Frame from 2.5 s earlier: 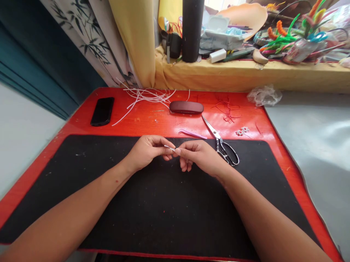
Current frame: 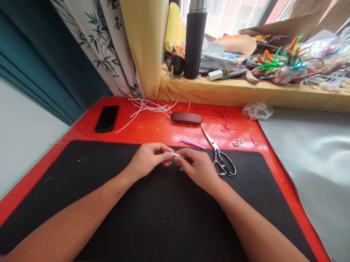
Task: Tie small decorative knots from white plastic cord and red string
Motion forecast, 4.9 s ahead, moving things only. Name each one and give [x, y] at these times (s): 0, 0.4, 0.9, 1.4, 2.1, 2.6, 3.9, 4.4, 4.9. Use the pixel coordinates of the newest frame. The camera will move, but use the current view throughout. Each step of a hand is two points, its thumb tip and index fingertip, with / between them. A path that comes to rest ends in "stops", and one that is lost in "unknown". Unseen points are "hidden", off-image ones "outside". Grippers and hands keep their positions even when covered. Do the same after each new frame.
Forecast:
left hand: [176, 156]/[174, 154] [177, 156]/[175, 155] [178, 159]/[174, 157] [176, 160]/[170, 166] [177, 158]/[172, 164] stops

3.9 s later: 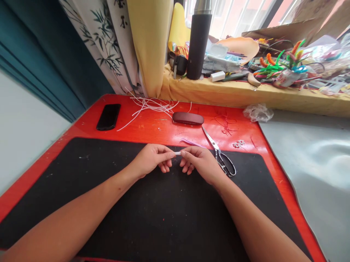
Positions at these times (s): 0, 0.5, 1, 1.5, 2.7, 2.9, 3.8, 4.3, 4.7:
short folded white plastic cord: [178, 153] [177, 154] [177, 155] [175, 148] [176, 147] [176, 147] [172, 141] [172, 142] [174, 144]
piece of red string: hidden hidden hidden hidden [223, 110] [226, 105] [186, 138] [202, 144] [182, 144]
left hand: [179, 155]/[173, 160] [179, 156]/[174, 161] [179, 157]/[173, 162] [175, 150]/[173, 155] [176, 148]/[173, 156] [176, 149]/[173, 156] [170, 142]/[171, 149] [171, 143]/[172, 149] [173, 145]/[173, 152]
right hand: [179, 152]/[179, 157] [177, 154]/[179, 160] [178, 154]/[180, 160] [191, 136]/[191, 143] [231, 110]/[230, 112] [233, 106]/[231, 109] [188, 135]/[191, 143] [202, 135]/[201, 139] [183, 146]/[185, 152]

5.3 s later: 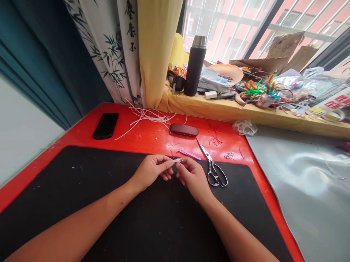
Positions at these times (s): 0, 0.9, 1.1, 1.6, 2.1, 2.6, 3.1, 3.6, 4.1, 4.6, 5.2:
left hand: [177, 162]/[175, 168] [179, 164]/[174, 171] [178, 165]/[175, 168] [177, 167]/[172, 162] [178, 164]/[173, 164] [177, 166]/[173, 163] [177, 164]/[174, 161] [177, 164]/[173, 163] [175, 163]/[171, 159] [174, 165]/[173, 162] [175, 166]/[173, 162]

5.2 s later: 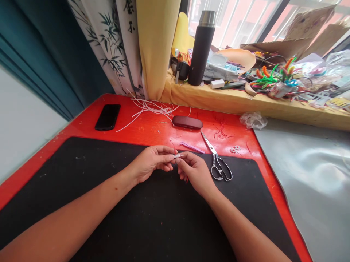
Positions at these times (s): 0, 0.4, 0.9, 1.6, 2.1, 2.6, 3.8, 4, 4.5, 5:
short folded white plastic cord: [178, 156] [177, 158] [177, 160] [174, 155] [175, 161] [181, 166] [179, 162] [180, 163] [180, 160] [176, 155]
piece of red string: [174, 149] [176, 151] [172, 162] [170, 161] [173, 156] [179, 158] [175, 158] [176, 159] [175, 160] [172, 160]
left hand: [177, 158]/[176, 155] [176, 160]/[176, 154] [176, 160]/[173, 158] [172, 157]/[170, 154] [174, 162]/[171, 161] [178, 166]/[175, 166] [173, 162]/[175, 162] [175, 164]/[175, 164] [175, 160]/[174, 160] [171, 155]/[172, 156]
right hand: [176, 158]/[176, 162] [174, 161]/[174, 164] [173, 162]/[174, 167] [170, 167]/[169, 168] [177, 159]/[175, 163] [183, 154]/[183, 160] [182, 157]/[178, 160] [181, 156]/[178, 161] [178, 160]/[177, 165] [175, 164]/[176, 171]

